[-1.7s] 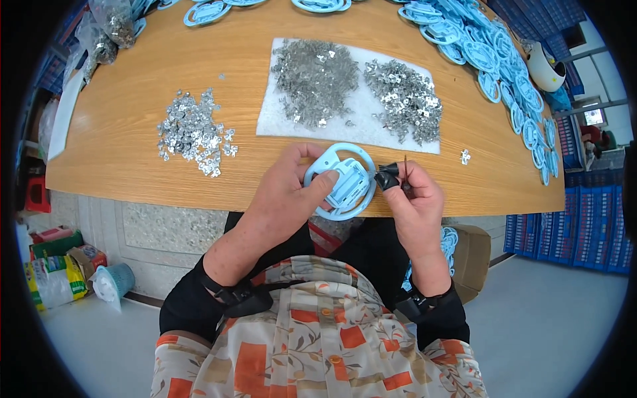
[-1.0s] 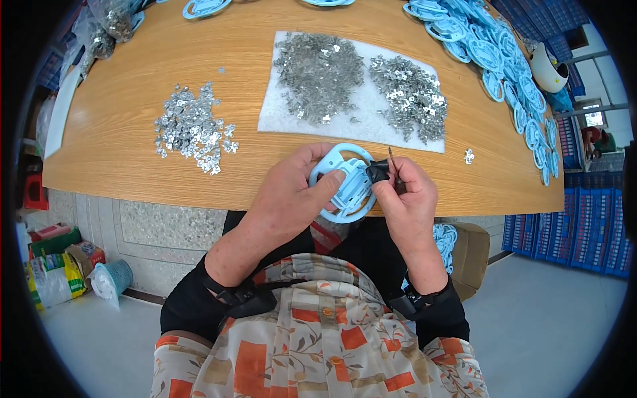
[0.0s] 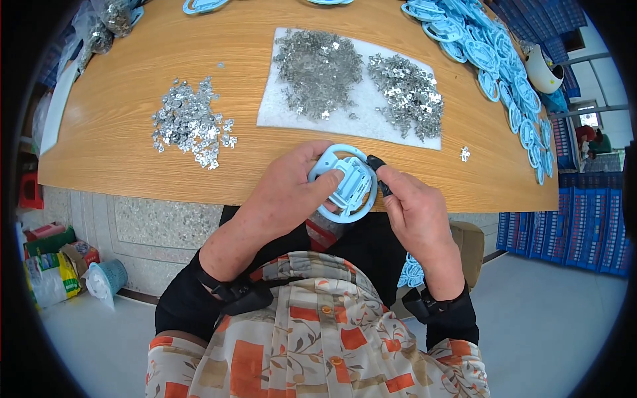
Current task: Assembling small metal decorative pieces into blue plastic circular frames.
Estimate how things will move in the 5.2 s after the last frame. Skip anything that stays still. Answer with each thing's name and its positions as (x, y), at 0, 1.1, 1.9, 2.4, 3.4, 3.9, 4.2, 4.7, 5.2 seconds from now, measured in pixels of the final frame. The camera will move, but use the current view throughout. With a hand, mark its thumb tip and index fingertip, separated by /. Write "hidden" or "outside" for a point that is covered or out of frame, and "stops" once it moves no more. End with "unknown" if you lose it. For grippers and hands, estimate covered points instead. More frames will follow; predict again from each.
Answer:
light blue plastic circular frame: (343, 183) (343, 180) (341, 191) (337, 200) (322, 189) (342, 183) (341, 186) (332, 181) (328, 183)
thin metal pick tool: hidden (382, 161) (412, 175) (403, 167) (368, 115) (395, 124) (392, 129) (390, 156) (347, 168)
left hand: (340, 173)/(343, 157) (336, 174)/(336, 150) (347, 168)/(371, 169) (350, 181)/(377, 190) (300, 177)/(315, 147) (354, 146)/(354, 147) (354, 150)/(353, 154) (327, 145)/(341, 145) (316, 146)/(335, 140)
right hand: (388, 196)/(380, 171) (394, 184)/(393, 171) (393, 190)/(392, 166) (387, 181)/(378, 168) (368, 120)/(367, 108) (370, 146)/(376, 139) (377, 155)/(375, 141) (372, 168)/(378, 153) (354, 180)/(359, 159)

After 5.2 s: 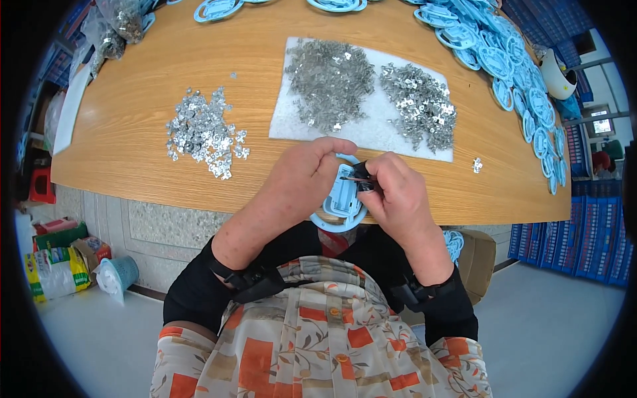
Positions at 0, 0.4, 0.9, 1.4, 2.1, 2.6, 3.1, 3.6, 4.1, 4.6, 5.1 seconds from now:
light blue plastic circular frame: (339, 195) (343, 193) (353, 212) (335, 201) (371, 228) hidden hidden hidden hidden hidden hidden
light blue plastic circular frame: hidden hidden hidden hidden hidden hidden hidden (435, 28) (439, 19) (382, 217) (368, 225)
thin metal pick tool: (358, 180) (397, 170) (398, 172) (395, 195) (431, 208) hidden hidden hidden hidden hidden (477, 153)
small silver metal pieces: (477, 165) (477, 165) (477, 165) (477, 165) (477, 165) (477, 165) (477, 165) (477, 165) (477, 165) (477, 165) (466, 155)
light blue plastic circular frame: hidden hidden hidden hidden hidden hidden (460, 39) (392, 21) (345, 26) stops
left hand: (328, 158)/(347, 151) (329, 160)/(351, 151) (341, 197)/(358, 163) (349, 172)/(368, 191) (383, 215)/(407, 244) (382, 219)/(392, 225) (347, 187)/(358, 190) (348, 191)/(363, 194) (346, 189)/(361, 191) (375, 194)/(383, 182) (368, 197)/(373, 196)
right hand: (365, 192)/(370, 172) (383, 177)/(389, 157) (381, 190)/(369, 181) (370, 193)/(370, 164) (407, 224)/(399, 213) (487, 272)/(486, 274) (493, 95)/(504, 83) (437, 38)/(444, 28) (463, 41)/(457, 34) (421, 229)/(405, 227) (472, 165)/(475, 155)

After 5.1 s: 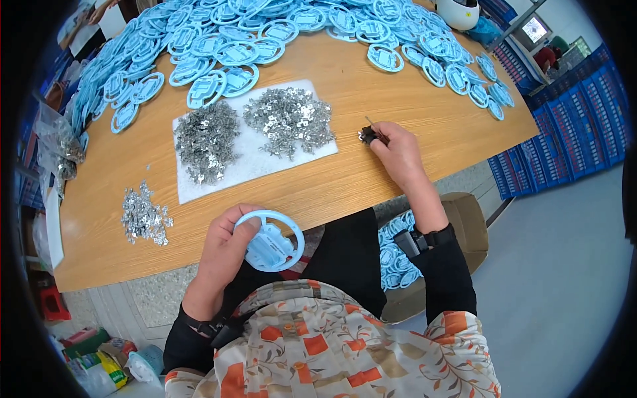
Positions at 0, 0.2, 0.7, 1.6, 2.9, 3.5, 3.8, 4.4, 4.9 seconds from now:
light blue plastic circular frame: (271, 242) (270, 248) (272, 250) (299, 227) (273, 201) (278, 223) (279, 216) stops
thin metal pick tool: (374, 127) (379, 128) (352, 154) (342, 185) (331, 191) (333, 192) (329, 203) (296, 195) (305, 192)
small silver metal pieces: (363, 135) (365, 136) (344, 160) (312, 184) (302, 209) (300, 212) hidden hidden hidden
left hand: (257, 219)/(266, 216) (260, 218)/(267, 221) (264, 220)/(270, 227) (306, 194)/(310, 193) (250, 185)/(262, 171) (276, 230)/(282, 206) (273, 218)/(277, 195) (272, 206)/(275, 189) (274, 207)/(278, 190)
right hand: (375, 141)/(373, 130) (378, 143)/(375, 132) (355, 167)/(354, 159) (328, 191)/(324, 174) (318, 214)/(313, 206) (323, 221)/(310, 212) (317, 214)/(311, 198) (306, 207)/(304, 193) (314, 214)/(301, 192)

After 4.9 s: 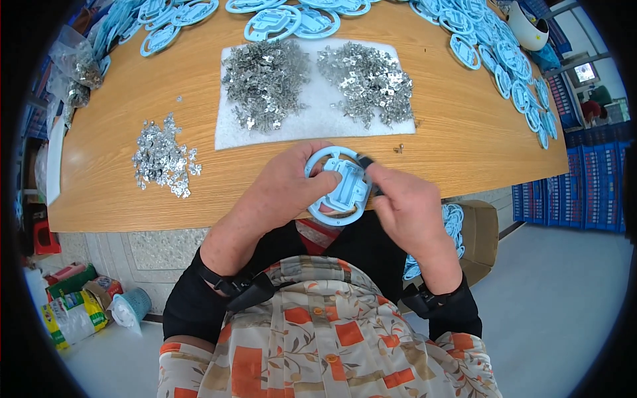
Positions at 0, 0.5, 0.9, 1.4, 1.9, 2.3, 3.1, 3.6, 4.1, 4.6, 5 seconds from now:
thin metal pick tool: (373, 167) (384, 167) (359, 170) (358, 173) (359, 179) (380, 172) (373, 174) (367, 170) (380, 152) (390, 156) (397, 159)
left hand: (337, 177)/(340, 157) (336, 177)/(337, 157) (338, 181)/(341, 158) (339, 183)/(342, 159) (340, 187)/(345, 164) (338, 182)/(344, 167) (337, 181)/(343, 170) (340, 180)/(343, 165) (342, 181)/(341, 161) (336, 178)/(342, 168) (339, 178)/(346, 165)
right hand: (378, 195)/(371, 167) (387, 186)/(389, 158) (365, 187)/(374, 169) (364, 186)/(375, 170) (364, 189)/(376, 173) (376, 185)/(380, 171) (375, 184)/(378, 170) (372, 181)/(376, 167) (399, 176)/(389, 152) (393, 193)/(378, 176) (391, 193)/(376, 178)

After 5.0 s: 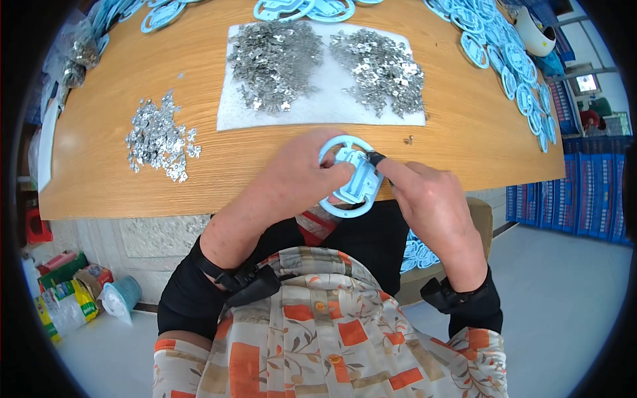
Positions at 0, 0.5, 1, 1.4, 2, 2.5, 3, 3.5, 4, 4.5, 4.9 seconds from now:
light blue plastic circular frame: (351, 176) (352, 178) (368, 196) (334, 175) (359, 180) (316, 195) (311, 196) (290, 201) (297, 187) (321, 185) (316, 158)
thin metal pick tool: (407, 151) (416, 156) (421, 162) (367, 197) (409, 217) (416, 141) (399, 108) (309, 109) (343, 120) (358, 102) (403, 145)
left hand: (347, 167)/(354, 154) (347, 167)/(348, 141) (354, 173)/(367, 150) (349, 158)/(364, 150) (325, 169)/(333, 141) (316, 181)/(316, 155) (311, 184)/(310, 160) (284, 192)/(289, 164) (301, 129)/(305, 134) (319, 132)/(321, 133) (311, 156)/(305, 131)
right hand: (399, 184)/(385, 168) (412, 180)/(409, 158) (418, 178)/(400, 175) (363, 214)/(374, 190) (372, 229)/(386, 190) (395, 150)/(398, 135) (391, 122)/(393, 111) (308, 117)/(304, 100) (335, 140)/(333, 120) (345, 136)/(338, 125) (380, 167)/(381, 153)

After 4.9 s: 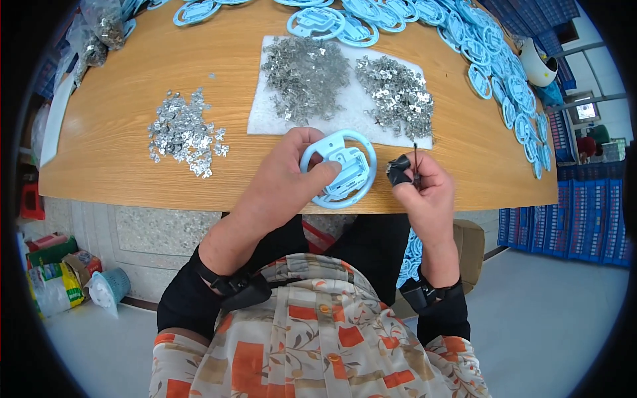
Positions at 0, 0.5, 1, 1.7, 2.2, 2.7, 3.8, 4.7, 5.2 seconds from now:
light blue plastic circular frame: (339, 169) (336, 175) (338, 176) (345, 196) (343, 201) (320, 199) (308, 200) (292, 222) (239, 242)
thin metal pick tool: (415, 165) (388, 172) (376, 171) (394, 168) (391, 162) (380, 185) (377, 114) (358, 129) (244, 144)
left hand: (336, 167)/(330, 143) (336, 170)/(330, 146) (340, 171)/(335, 147) (342, 190)/(351, 150) (335, 187)/(344, 156) (318, 173)/(343, 175) (293, 162)/(311, 155) (287, 190)/(300, 184) (227, 208)/(239, 201)
right hand: (394, 183)/(395, 170) (372, 185)/(380, 169) (374, 184)/(379, 169) (376, 183)/(367, 182) (373, 185)/(362, 184) (356, 184)/(360, 157) (364, 123)/(363, 110) (360, 137)/(355, 122) (246, 152)/(239, 138)

